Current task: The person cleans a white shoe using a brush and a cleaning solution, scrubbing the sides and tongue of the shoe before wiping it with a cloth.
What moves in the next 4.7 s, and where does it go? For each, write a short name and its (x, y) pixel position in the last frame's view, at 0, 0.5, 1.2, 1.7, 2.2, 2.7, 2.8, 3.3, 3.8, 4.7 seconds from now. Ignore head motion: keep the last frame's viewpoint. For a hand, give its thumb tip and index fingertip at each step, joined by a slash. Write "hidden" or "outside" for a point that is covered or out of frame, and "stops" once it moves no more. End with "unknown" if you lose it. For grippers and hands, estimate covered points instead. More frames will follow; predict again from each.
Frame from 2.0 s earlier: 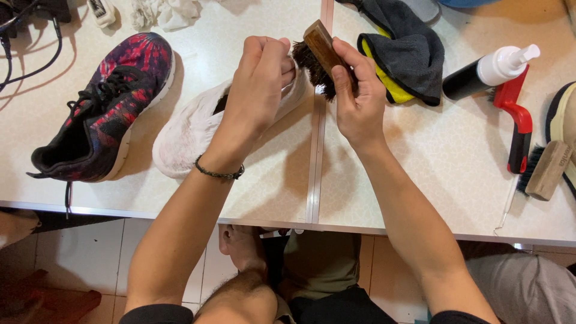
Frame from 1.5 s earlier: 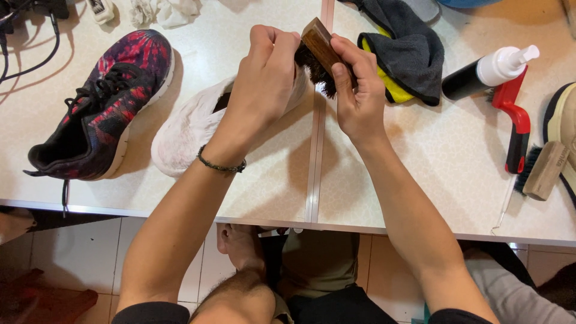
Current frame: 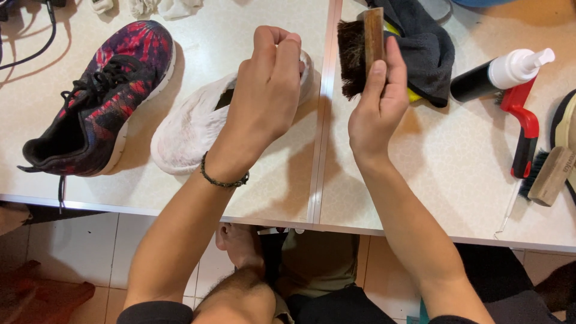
white slip-on shoe: (220, 113) (229, 111) (255, 112) (273, 121) (290, 118) (266, 118) (264, 116) (260, 119) (273, 119) (270, 120)
wooden brush with dark brown bristles: (362, 52) (328, 66) (346, 60) (353, 72) (330, 89) (328, 94) (328, 92) (331, 89) (330, 85) (333, 82)
left hand: (289, 41)/(296, 56) (288, 23)/(294, 37) (310, 41)/(305, 50) (322, 47)/(304, 87) (352, 24)/(307, 65) (356, 14)/(308, 31) (357, 11)/(308, 27) (359, 16)/(318, 35) (349, 14)/(301, 71) (372, 24)/(362, 56)
right hand: (382, 65)/(394, 40) (343, 81)/(350, 52) (361, 73)/(377, 43) (376, 75)/(382, 46) (339, 92)/(352, 56) (336, 98)/(348, 59) (336, 98)/(350, 57) (341, 94)/(354, 50) (344, 89)/(347, 46) (346, 88)/(353, 46)

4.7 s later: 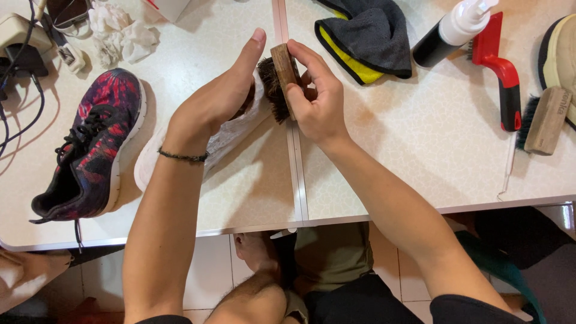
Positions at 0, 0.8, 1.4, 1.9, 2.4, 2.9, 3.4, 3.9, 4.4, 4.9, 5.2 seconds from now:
white slip-on shoe: (212, 137) (217, 138) (227, 140) (229, 141) (227, 142) (221, 138) (215, 141) (213, 139) (209, 139) (196, 133) (174, 146)
wooden brush with dark brown bristles: (280, 83) (286, 81) (288, 80) (288, 83) (292, 78) (314, 64) (318, 51) (315, 52) (305, 57) (317, 62) (260, 113)
left hand: (263, 29)/(295, 53) (264, 33)/(259, 86) (258, 34)/(246, 103) (260, 39)/(246, 101) (269, 35)/(241, 93) (267, 43)/(247, 88) (255, 108)/(230, 112) (228, 109)/(233, 122) (223, 118)/(247, 109) (226, 135)/(225, 97) (212, 147)/(197, 122)
right hand: (294, 86)/(289, 44) (299, 85)/(296, 45) (295, 91)/(299, 48) (295, 90)/(303, 42) (302, 83)/(311, 41) (328, 66)/(343, 21) (338, 51)/(333, 19) (334, 47)/(344, 29) (318, 81)/(316, 34) (340, 82)/(319, 26) (288, 138)/(253, 71)

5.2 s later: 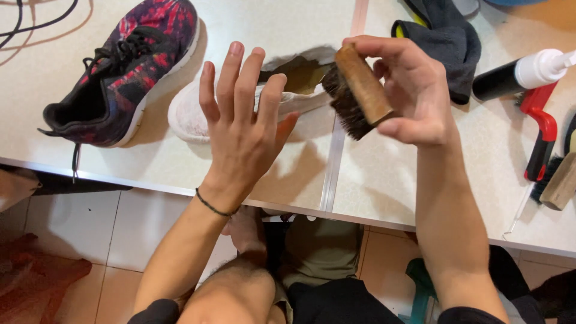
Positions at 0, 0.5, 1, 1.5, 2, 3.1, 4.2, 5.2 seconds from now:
wooden brush with dark brown bristles: (357, 92) (316, 85) (317, 84) (316, 88) (361, 65) (352, 84) (379, 63) (320, 61)
left hand: (300, 111)/(280, 81) (295, 83)/(273, 60) (296, 84)/(269, 58) (294, 75)/(285, 77) (300, 79)/(292, 100) (284, 90)/(286, 101) (309, 84)/(300, 103) (329, 98)/(277, 49)
right hand: (382, 125)/(363, 47) (339, 120)/(307, 54) (340, 117)/(309, 55) (337, 118)/(308, 60) (395, 109)/(377, 26) (379, 124)/(358, 55) (417, 108)/(399, 29) (339, 66)/(308, 34)

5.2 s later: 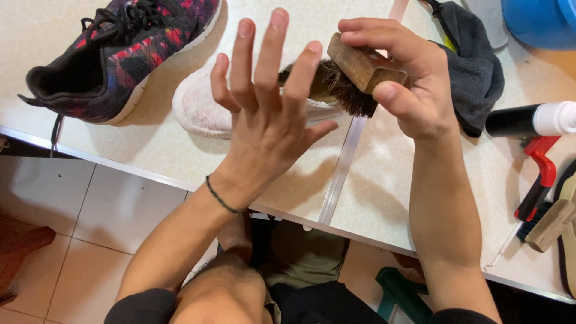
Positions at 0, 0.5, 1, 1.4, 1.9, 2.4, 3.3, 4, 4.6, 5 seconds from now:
white slip-on shoe: (275, 95) (274, 96) (278, 94) (273, 90) (273, 90) (273, 90) (283, 111) (280, 114) (289, 116) (284, 125)
wooden brush with dark brown bristles: (358, 76) (337, 98) (345, 87) (421, 56) (366, 152) (314, 140) (356, 240) (352, 250) stops
left hand: (347, 109)/(310, 52) (327, 89)/(285, 39) (335, 85)/(285, 35) (270, 95)/(214, 26) (187, 137)/(155, 94) (173, 128)/(180, 114) (305, 68)/(316, 76) (314, 108)/(288, 104) (338, 173)/(292, 107) (354, 167)/(294, 104)
right hand: (382, 88)/(348, 42) (347, 107)/(322, 80) (365, 89)/(337, 65) (473, 69)/(436, 16) (412, 241)/(394, 105) (363, 227)/(336, 58) (399, 231)/(333, 221) (395, 238)/(327, 225) (395, 244)/(330, 228) (399, 242)/(324, 204)

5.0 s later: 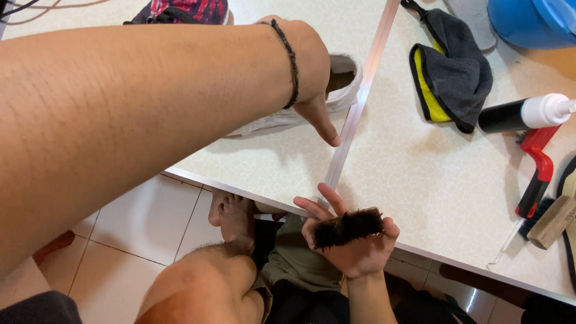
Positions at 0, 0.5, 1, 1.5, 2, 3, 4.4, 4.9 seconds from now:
white slip-on shoe: (284, 115) (295, 138) (309, 142) (309, 139) (307, 138) (308, 144) stops
wooden brush with dark brown bristles: (348, 229) (393, 224) (349, 206) (339, 187) (329, 182) (291, 199) (378, 191) (377, 186)
left hand: (345, 148)/(292, 96) (378, 76)/(304, 106) (393, 105)/(333, 118) (390, 95)/(335, 119) (384, 94)/(339, 129) (384, 99)/(341, 113) (319, 169)/(311, 140) (297, 150)/(305, 134)
right hand: (389, 219)/(319, 186) (411, 260)/(401, 199) (318, 234)/(381, 193) (297, 208)/(362, 173) (284, 196)/(364, 171) (252, 217)/(309, 198) (357, 227)/(425, 186) (362, 217)/(418, 177)

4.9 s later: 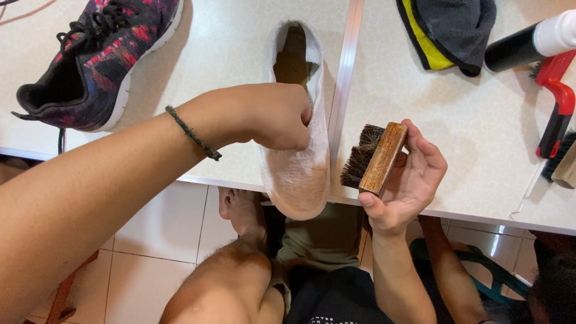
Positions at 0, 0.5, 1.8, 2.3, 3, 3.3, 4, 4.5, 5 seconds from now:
white slip-on shoe: (295, 124) (298, 124) (291, 134) (282, 135) (275, 139) (275, 141) (273, 140) (266, 142) (263, 142)
wooden brush with dark brown bristles: (374, 159) (355, 170) (325, 196) (328, 180) (331, 170) (321, 177) (306, 190) (294, 200) (301, 193)
left hand: (280, 136)/(284, 116) (298, 146)/(287, 124) (297, 134)/(287, 126) (295, 139)/(283, 124) (300, 143)/(280, 133) (299, 149)/(272, 153) (297, 151)/(272, 139) (294, 151)/(264, 155) (293, 153)/(262, 156)
right hand: (363, 196)/(419, 141) (337, 212)/(380, 151) (337, 210)/(341, 205) (326, 197)/(315, 207) (323, 185)/(349, 169) (322, 182)/(345, 158) (298, 201)/(317, 187) (288, 212)/(303, 207) (293, 206)/(313, 200)

